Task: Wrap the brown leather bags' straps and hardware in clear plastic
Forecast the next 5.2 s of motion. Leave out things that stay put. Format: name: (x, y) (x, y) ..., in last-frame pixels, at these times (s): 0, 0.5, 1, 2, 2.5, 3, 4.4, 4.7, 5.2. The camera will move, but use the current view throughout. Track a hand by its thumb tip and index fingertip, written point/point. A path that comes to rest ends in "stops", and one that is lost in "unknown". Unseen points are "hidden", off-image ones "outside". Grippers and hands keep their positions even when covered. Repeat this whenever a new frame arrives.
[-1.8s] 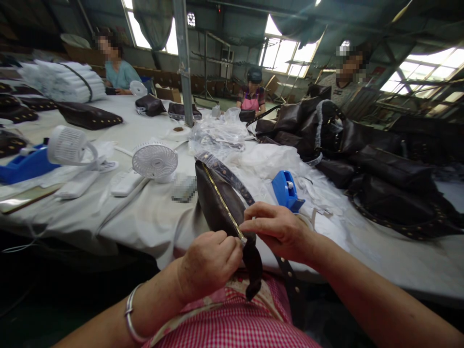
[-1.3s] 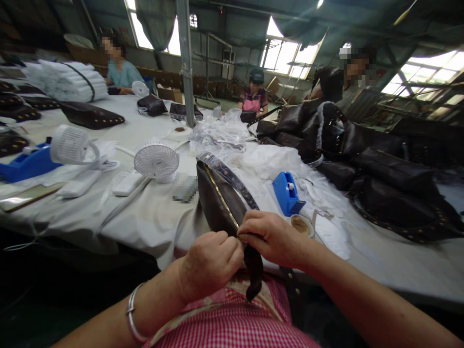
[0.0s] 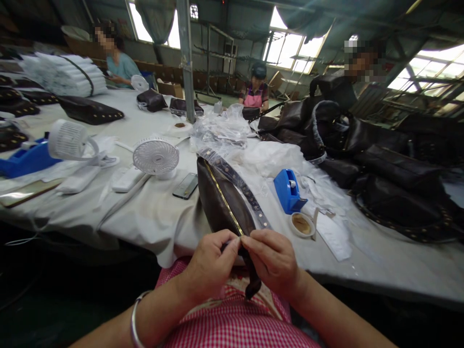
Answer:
left hand: (241, 240)/(242, 253) (240, 241)/(242, 251) (237, 250)/(237, 258) (239, 260)/(237, 259) (236, 258)/(237, 257) (238, 259)/(237, 260) (237, 247)/(237, 263) (240, 244)/(236, 259) (237, 245)/(238, 257)
right hand: (251, 246)/(240, 241) (261, 258)/(247, 251) (252, 251)/(243, 244) (255, 231)/(235, 231) (243, 235)/(238, 243) (241, 234)/(244, 241) (244, 256)/(241, 263) (246, 263)/(235, 249) (251, 247)/(239, 242)

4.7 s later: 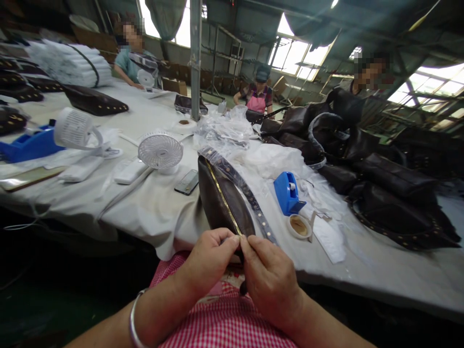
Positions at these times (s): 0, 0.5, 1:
left hand: (243, 236)/(238, 251) (240, 238)/(240, 250) (236, 249)/(229, 256)
right hand: (248, 255)/(238, 241) (255, 239)/(243, 234) (238, 242)/(241, 250)

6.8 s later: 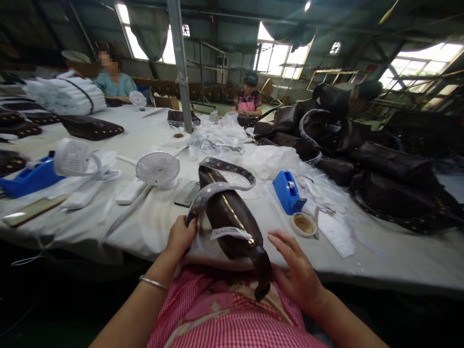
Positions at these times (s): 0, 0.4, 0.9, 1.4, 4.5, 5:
brown leather bag with studded strap: (231, 220) (229, 213) (236, 207) (219, 211) hidden hidden
left hand: (198, 220)/(194, 219) (208, 226)/(206, 205) (232, 246)/(236, 215) (231, 218)/(237, 226) unknown
right hand: (274, 258)/(267, 240) (255, 244)/(246, 241) (249, 234)/(246, 248) (254, 237)/(247, 255) (328, 223)/(330, 222) (334, 223)/(335, 222)

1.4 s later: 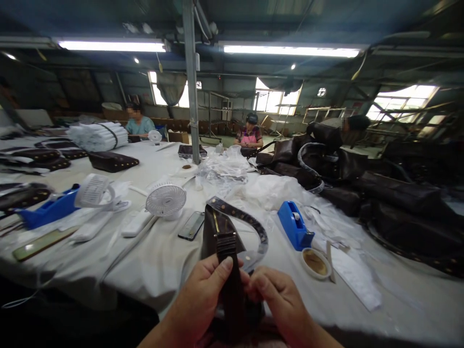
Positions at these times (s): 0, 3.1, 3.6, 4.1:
clear plastic sheet: hidden (351, 260) (351, 260) (328, 254)
right hand: (257, 280)/(252, 302) (344, 262)/(346, 260) (350, 262)/(351, 261) (331, 245)/(327, 250)

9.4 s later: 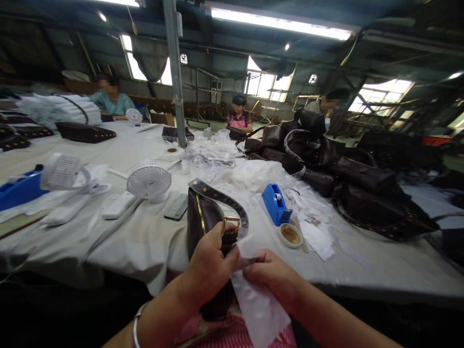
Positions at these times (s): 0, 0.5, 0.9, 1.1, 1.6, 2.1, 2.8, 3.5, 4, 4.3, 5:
brown leather bag with studded strap: (207, 237) (201, 243) (209, 247) (206, 237) (205, 228) (204, 227) (207, 232) (209, 230) (208, 231) stops
clear plastic sheet: (257, 302) (234, 270) (258, 215) (247, 213) (245, 209) (233, 215) (234, 219) (235, 222) (233, 220) (228, 220) (227, 223)
left hand: (233, 246)/(237, 229) (230, 233)/(224, 223) (223, 226)/(227, 235) (237, 238)/(238, 252) (227, 226)/(232, 239) (232, 230)/(234, 244) (231, 249)/(233, 260) (234, 243)/(235, 240) (232, 246)/(240, 236) (232, 247)/(241, 240) (228, 238)/(226, 252)

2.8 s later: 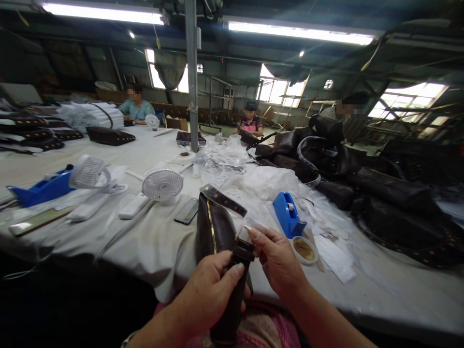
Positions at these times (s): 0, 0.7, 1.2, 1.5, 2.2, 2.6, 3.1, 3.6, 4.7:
clear plastic sheet: (246, 230) (247, 233) (245, 231) (241, 231) (240, 234) (240, 234) (247, 239) (239, 245) (225, 264)
left hand: (244, 263)/(245, 275) (246, 257)/(247, 253) (245, 260)/(252, 249) (244, 261)/(254, 254) (240, 250)/(237, 265) (239, 250)/(234, 269) (237, 274)/(240, 286) (226, 255)/(233, 250) unknown
right hand: (252, 231)/(249, 236) (258, 239)/(256, 252) (256, 249)/(249, 243) (252, 248)/(247, 245) (253, 258)/(249, 259) (248, 260)/(244, 270) (249, 273)/(243, 271) (248, 265)/(241, 266) outside

